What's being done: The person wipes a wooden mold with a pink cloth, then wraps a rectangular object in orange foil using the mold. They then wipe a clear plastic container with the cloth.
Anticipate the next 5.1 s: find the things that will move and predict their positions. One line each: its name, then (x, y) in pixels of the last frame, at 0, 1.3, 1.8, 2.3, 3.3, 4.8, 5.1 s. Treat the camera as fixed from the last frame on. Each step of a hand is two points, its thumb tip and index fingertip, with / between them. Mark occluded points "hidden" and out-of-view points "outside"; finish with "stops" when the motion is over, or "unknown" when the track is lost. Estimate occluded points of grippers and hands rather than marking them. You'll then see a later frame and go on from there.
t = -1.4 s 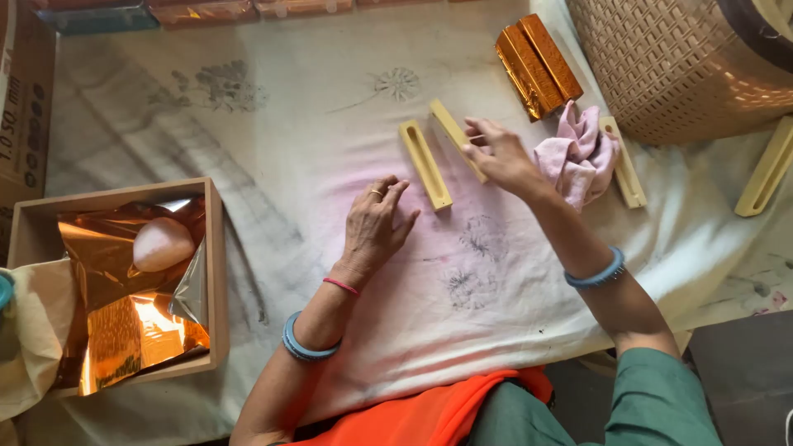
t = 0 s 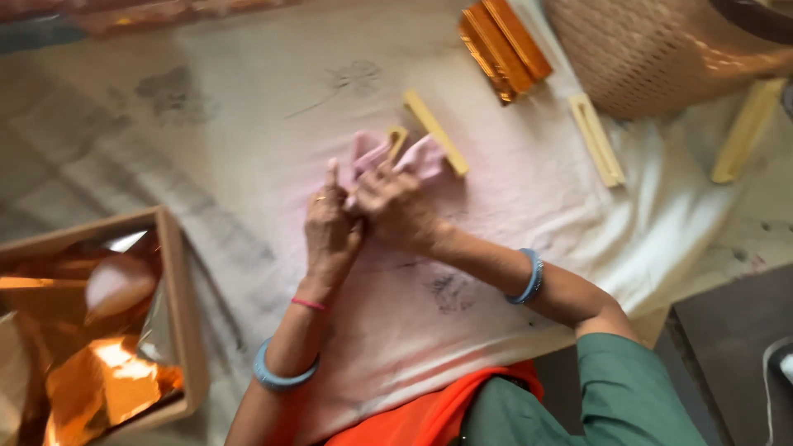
yellow wooden mold half: (385, 159) (387, 174) (386, 177) (386, 178) (374, 182) (372, 184) (367, 183)
pink cloth: (396, 159) (450, 211) (450, 211) (450, 211) (392, 159) (399, 153) (391, 152)
yellow wooden mold half: (597, 140) (755, 123) hidden hidden hidden hidden hidden
yellow wooden mold half: (747, 130) outside hidden hidden hidden hidden hidden
left hand: (356, 211)/(329, 162) (363, 213)/(345, 165) (363, 217)/(345, 167) (362, 217)/(347, 174) (360, 214)/(352, 185) (352, 196)/(358, 197) (359, 202)/(347, 179)
right hand: (368, 198)/(369, 188) (733, 154)/(773, 140) outside (732, 61)/(737, 47) (392, 195)/(388, 175) (400, 162)/(400, 143) (402, 165)/(405, 150)

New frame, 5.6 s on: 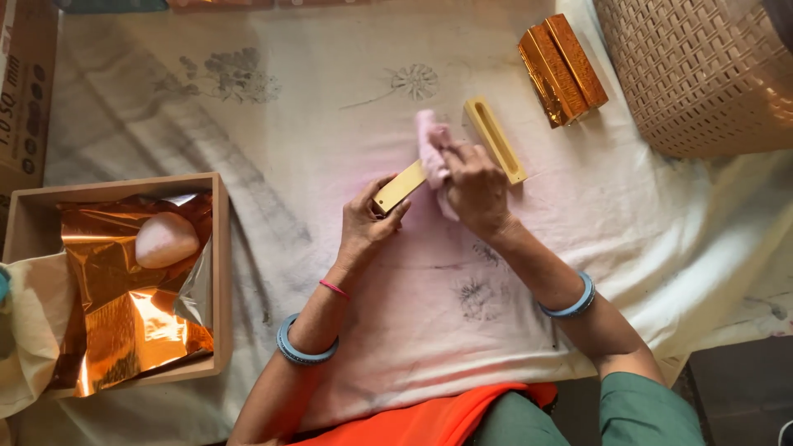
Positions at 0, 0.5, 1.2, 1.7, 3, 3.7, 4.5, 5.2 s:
yellow wooden mold half: (413, 178) (417, 170) (419, 167) (386, 167) (411, 174) (411, 170) (396, 188) (405, 186)
pink cloth: (435, 157) (448, 147) (430, 162) (433, 166) (435, 163) (380, 183) (417, 194) (426, 186)
left hand: (410, 202)/(398, 176) (369, 173)/(381, 170) (379, 181)/(389, 180) (355, 186)/(344, 160) (397, 196)/(368, 149) (393, 198)/(389, 185) (390, 197)/(351, 151) (403, 206)/(370, 147)
right hand: (435, 170)/(438, 150) (445, 169)/(450, 143) (426, 179)/(426, 144) (444, 178)/(437, 143) (438, 176)/(435, 144) (399, 209)/(373, 190) (421, 203)/(414, 172) (433, 193)/(428, 160)

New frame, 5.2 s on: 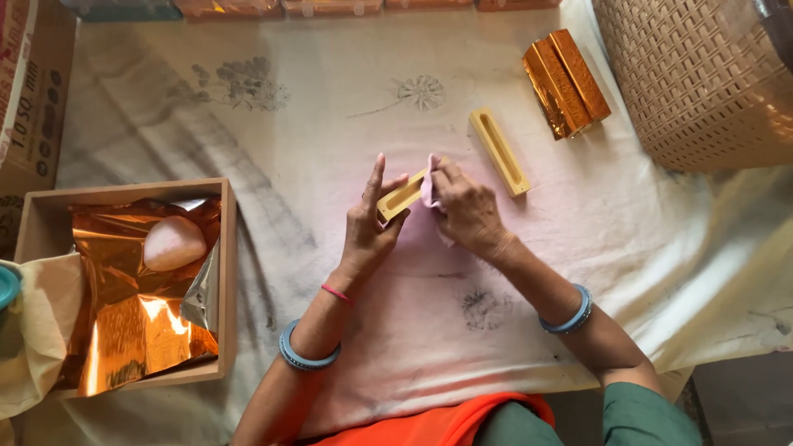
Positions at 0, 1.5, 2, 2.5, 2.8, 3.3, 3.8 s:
yellow wooden mold half: (411, 192) (414, 168) (414, 192) (418, 183) (409, 194) stops
pink cloth: (431, 192) (432, 174) (427, 176) (395, 199) (430, 173) (437, 162) (425, 154)
left hand: (409, 212)/(378, 153) (404, 198)/(411, 177) (414, 211)/(401, 186) (408, 213)/(397, 194) (410, 215)/(402, 182) (416, 216)/(405, 184) (405, 218)/(399, 182)
right hand: (438, 199)/(434, 167) (422, 194)/(429, 165) (436, 201)/(434, 177) (415, 214)/(406, 201) (434, 189)/(428, 175) (440, 184)/(431, 159) (435, 187)/(427, 162)

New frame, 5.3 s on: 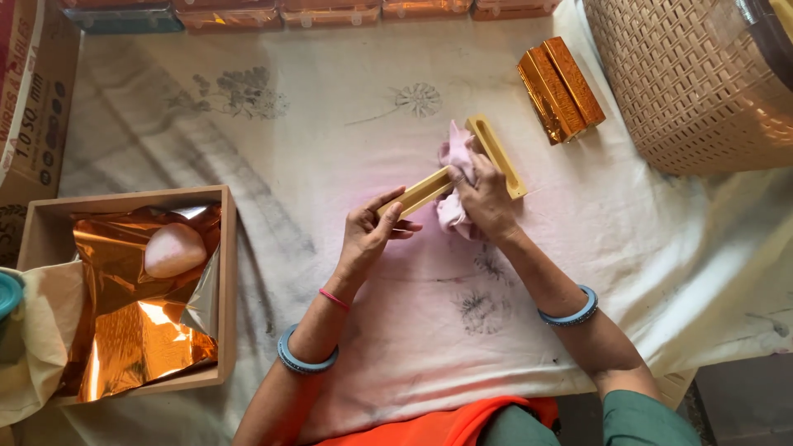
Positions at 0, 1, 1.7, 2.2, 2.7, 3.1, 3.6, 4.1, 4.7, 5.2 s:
yellow wooden mold half: (419, 195) (386, 163) (341, 172) (342, 179) stops
yellow wooden mold half: (497, 157) (497, 157) (452, 164) (427, 197) (421, 198) (428, 199) (421, 197) (432, 199) stops
pink cloth: (456, 180) (406, 219) (463, 192) (412, 185) (455, 201) (417, 188) (456, 197) (393, 194) (457, 192) (465, 214)
left hand: (400, 207)/(405, 187) (364, 185)/(385, 192) (385, 198)/(363, 162) (410, 215)/(395, 194) (412, 215)/(399, 196) (409, 217)/(397, 201) (409, 215)/(399, 191) (401, 210)/(380, 169) (408, 218)/(397, 174) (413, 219)/(405, 191)
right hand: (450, 168)/(451, 160) (402, 244)/(387, 235) (461, 178)/(474, 153) (421, 215)/(408, 202) (460, 194)/(452, 173) (418, 219)/(405, 203) (453, 195)/(450, 189) (409, 225)/(393, 212) (450, 204)/(454, 183) (472, 192)/(467, 178)

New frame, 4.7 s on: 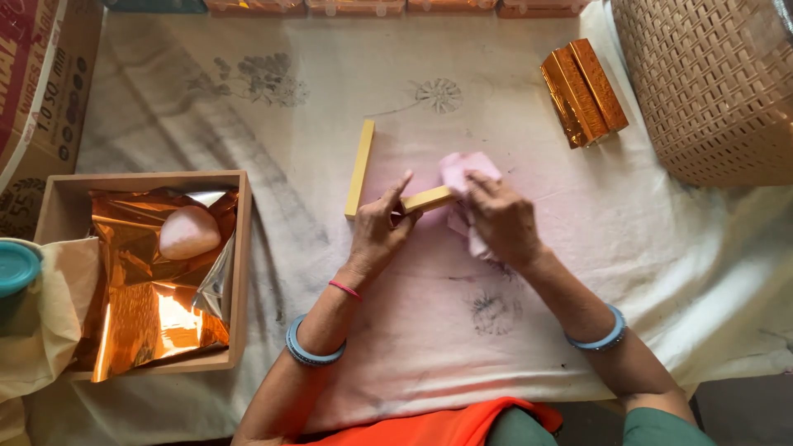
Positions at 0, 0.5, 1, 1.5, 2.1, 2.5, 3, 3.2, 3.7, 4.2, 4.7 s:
pink cloth: (468, 190) (475, 212) (439, 211) (467, 189) (472, 203) (469, 219) (435, 208) (470, 197) (452, 183) (474, 201) (469, 199)
left hand: (418, 213)/(409, 169) (423, 214)/(416, 186) (429, 220)/(423, 188) (431, 212)/(414, 188) (398, 193)/(412, 190) (422, 215)/(418, 192) (421, 226)/(421, 203) (420, 213)/(411, 196) (427, 221)/(431, 207) (416, 206)/(419, 198) (391, 189)/(413, 190)
right hand: (461, 201)/(466, 180) (484, 190)/(479, 176) (446, 216)/(443, 211) (453, 197)/(454, 183) (467, 192)/(474, 173) (469, 187)/(480, 185) (429, 228)/(417, 207) (459, 193)/(462, 176) (439, 207)/(436, 184) (468, 188)/(473, 167) (465, 189)/(468, 175)

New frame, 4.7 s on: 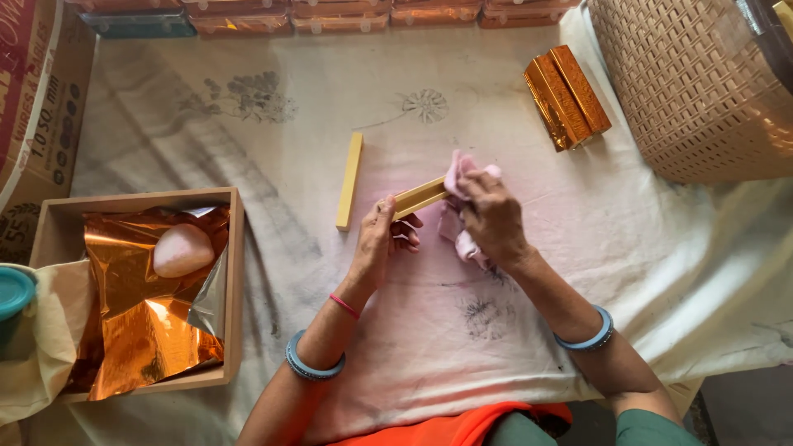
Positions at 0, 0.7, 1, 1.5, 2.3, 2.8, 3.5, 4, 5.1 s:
yellow wooden mold half: (349, 181) (349, 181) (349, 181) (343, 179) (338, 158) (446, 186) (427, 169) stops
pink cloth: (465, 204) (484, 216) (529, 231) (547, 221) (585, 211) (600, 213) stops
left hand: (387, 197)/(409, 197) (412, 214)/(401, 191) (411, 214)/(399, 192) (387, 201)/(364, 177) (343, 181)/(321, 159) (418, 216)/(415, 183) (372, 193)/(368, 171) (373, 193)/(372, 172) (380, 196)/(375, 175)
right hand: (460, 195)/(463, 181) (495, 198)/(496, 193) (575, 199)/(576, 173) (436, 200)/(422, 167) (579, 196)/(580, 175) (436, 211)/(430, 183) (438, 181)/(426, 157) (436, 186)/(420, 162) (434, 190)/(424, 161)

